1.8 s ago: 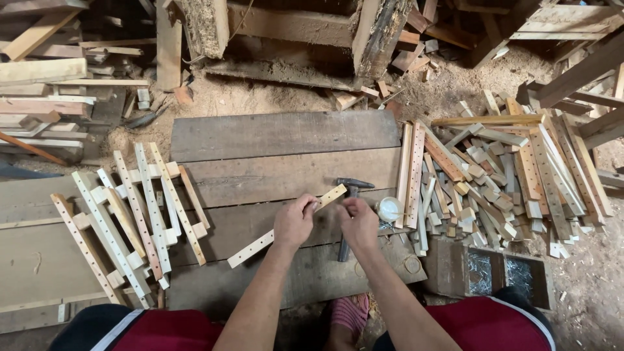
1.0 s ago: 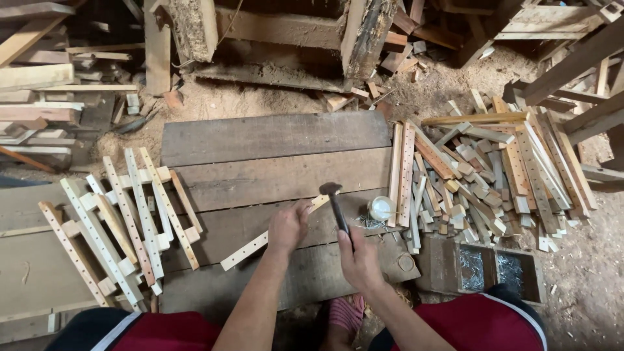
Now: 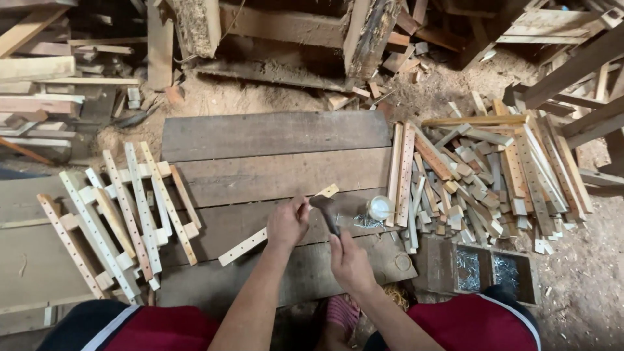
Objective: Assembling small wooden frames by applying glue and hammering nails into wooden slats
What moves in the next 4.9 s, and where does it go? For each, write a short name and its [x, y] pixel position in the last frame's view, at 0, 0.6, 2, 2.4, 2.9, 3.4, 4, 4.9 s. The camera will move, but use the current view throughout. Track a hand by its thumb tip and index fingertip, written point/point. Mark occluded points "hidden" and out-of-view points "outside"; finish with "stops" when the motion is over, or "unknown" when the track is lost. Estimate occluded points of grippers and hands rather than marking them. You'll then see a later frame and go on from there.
dark metal hammer: [330, 222] [327, 221] [322, 217] [324, 215] [347, 226] stops
wooden frame with long perforated slat: [278, 225] [278, 227] [278, 227] [278, 225] [275, 227] [232, 209] [163, 203] [178, 200]
left hand: [306, 206]/[307, 203] [308, 212]/[302, 208] [306, 215]/[303, 205] [306, 212]/[302, 208] [287, 227]/[286, 223] [240, 205]/[235, 204] [177, 208]/[176, 207] [403, 210]/[397, 205]
right hand: [332, 239]/[330, 243] [330, 238]/[329, 238] [323, 233]/[329, 240] [325, 231]/[329, 237] [347, 224]/[334, 228] [247, 228]/[243, 221] [192, 226]/[200, 201] [399, 211]/[393, 214]

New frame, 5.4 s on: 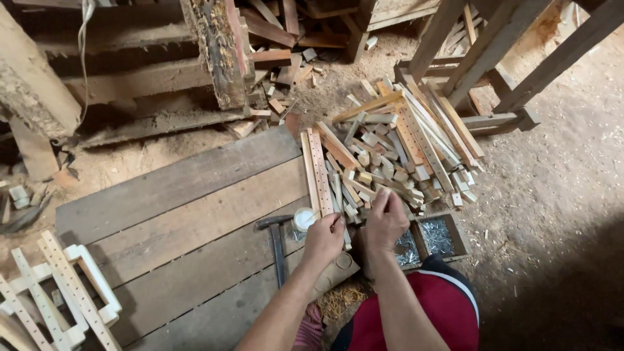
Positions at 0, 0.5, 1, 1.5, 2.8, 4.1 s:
dark metal hammer: [277, 246] [277, 246] [277, 246] [277, 246] [277, 246] [240, 254]
short wooden slat with blocks: [380, 203] [295, 231] [225, 266] [218, 272] [212, 275] [213, 276]
left hand: [348, 221]/[348, 217] [317, 233]/[310, 211] [240, 259]/[238, 249] [236, 257]/[234, 255] [238, 253]/[238, 249] [233, 251]/[235, 249]
right hand: [383, 190]/[378, 190] [335, 208]/[330, 218] [268, 249]/[268, 251] [267, 253]/[270, 255] [247, 249]/[245, 248] [245, 272]/[242, 255]

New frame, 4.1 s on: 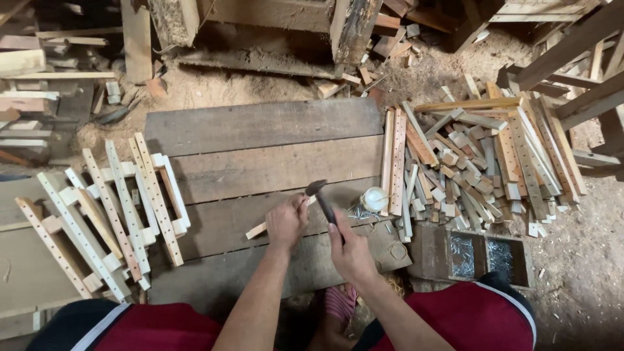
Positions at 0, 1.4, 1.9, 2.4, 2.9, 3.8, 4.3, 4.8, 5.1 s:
dark metal hammer: [326, 209] [328, 214] [329, 215] [330, 207] [338, 198] [335, 189] [335, 189] [338, 204] [340, 196]
right hand: [329, 228]/[327, 211] [331, 235]/[333, 214] [331, 237]/[334, 217] [331, 224]/[334, 213] [333, 216]/[340, 216] [320, 207]/[319, 208] [318, 209]/[324, 200] [334, 219]/[339, 220] [339, 215]/[339, 220]

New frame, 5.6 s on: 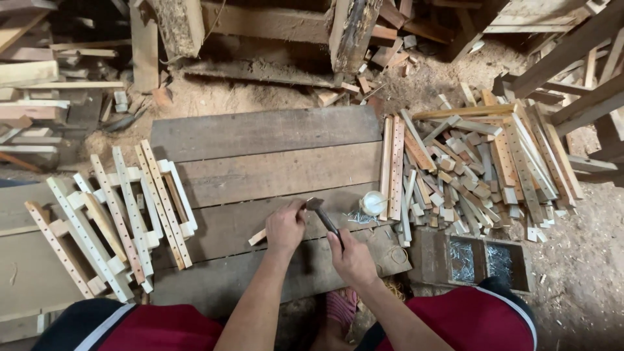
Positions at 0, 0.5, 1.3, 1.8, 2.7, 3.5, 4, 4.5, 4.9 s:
short wooden slat with blocks: [282, 222] [281, 222] [280, 223] [281, 222] [292, 209] [291, 227] [278, 223] stops
left hand: [304, 209]/[304, 205] [300, 209]/[304, 211] [304, 212]/[300, 211] [301, 215]/[299, 211] [287, 201]/[287, 211] [316, 219]/[313, 217] [303, 216]/[300, 209] [306, 211]/[307, 208] [303, 210]/[305, 207]
right hand: [330, 236]/[334, 241] [333, 237]/[338, 238] [328, 236]/[332, 239] [324, 230]/[335, 239] [324, 217]/[321, 222] [350, 225]/[350, 226] [342, 215]/[340, 213] [312, 210]/[309, 210] [322, 231]/[341, 223]

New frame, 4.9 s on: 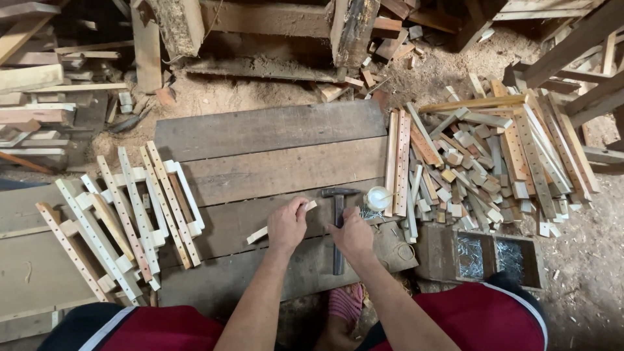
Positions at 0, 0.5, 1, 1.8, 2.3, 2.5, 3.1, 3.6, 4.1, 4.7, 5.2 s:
dark metal hammer: [338, 222] [345, 211] [326, 217] [317, 207] [315, 209] [316, 204] [318, 208] [318, 206] [320, 205] [315, 210] [331, 215]
short wooden slat with blocks: [282, 222] [281, 222] [280, 222] [270, 214] [270, 215] [270, 214] [269, 216] [271, 215] [271, 214] [270, 217] [270, 207]
left hand: [305, 208]/[308, 205] [305, 208]/[308, 205] [303, 209]/[306, 202] [296, 206]/[295, 199] [292, 207]/[293, 204] [294, 200]/[294, 203] [293, 207]/[294, 205] [292, 209]/[293, 206] [290, 206]/[295, 203] [293, 199]/[292, 202] [293, 195]/[291, 190]
right hand: [326, 228]/[345, 220] [341, 220]/[342, 227] [330, 233]/[331, 233] [321, 220]/[321, 227] [314, 224]/[317, 229] [319, 220]/[321, 231] [320, 226]/[320, 236] [317, 221]/[327, 233] [321, 218]/[329, 234] [315, 224]/[323, 232] [331, 217]/[333, 240]

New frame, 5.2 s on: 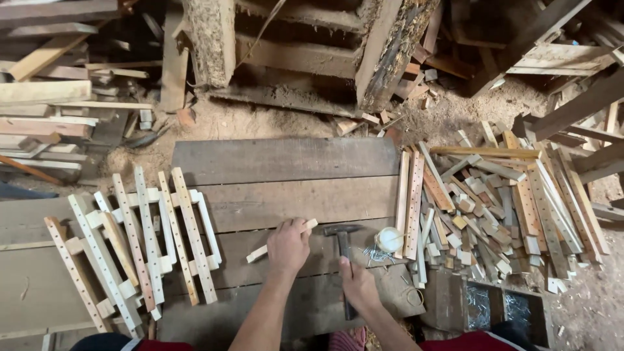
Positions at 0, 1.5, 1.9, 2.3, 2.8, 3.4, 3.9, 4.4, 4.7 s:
dark metal hammer: [344, 255] [339, 268] [339, 268] [339, 268] [347, 260] [327, 228] [329, 226] [331, 225] [325, 223]
short wooden slat with blocks: [282, 241] [283, 224] stops
left hand: [306, 230]/[305, 226] [309, 216]/[309, 203] [312, 216]/[312, 211] [307, 211]/[309, 209] [303, 211]/[306, 211] [306, 213]/[310, 208] [306, 211]/[308, 210] [304, 216]/[304, 211] [301, 218]/[304, 210]
right hand: [343, 258]/[344, 282] [363, 256]/[360, 252] [321, 216]/[318, 208] [325, 214]/[327, 209] [342, 268]/[343, 275] [331, 244]/[333, 252] [332, 243]/[332, 253] [333, 242]/[331, 245] [325, 236]/[330, 249]

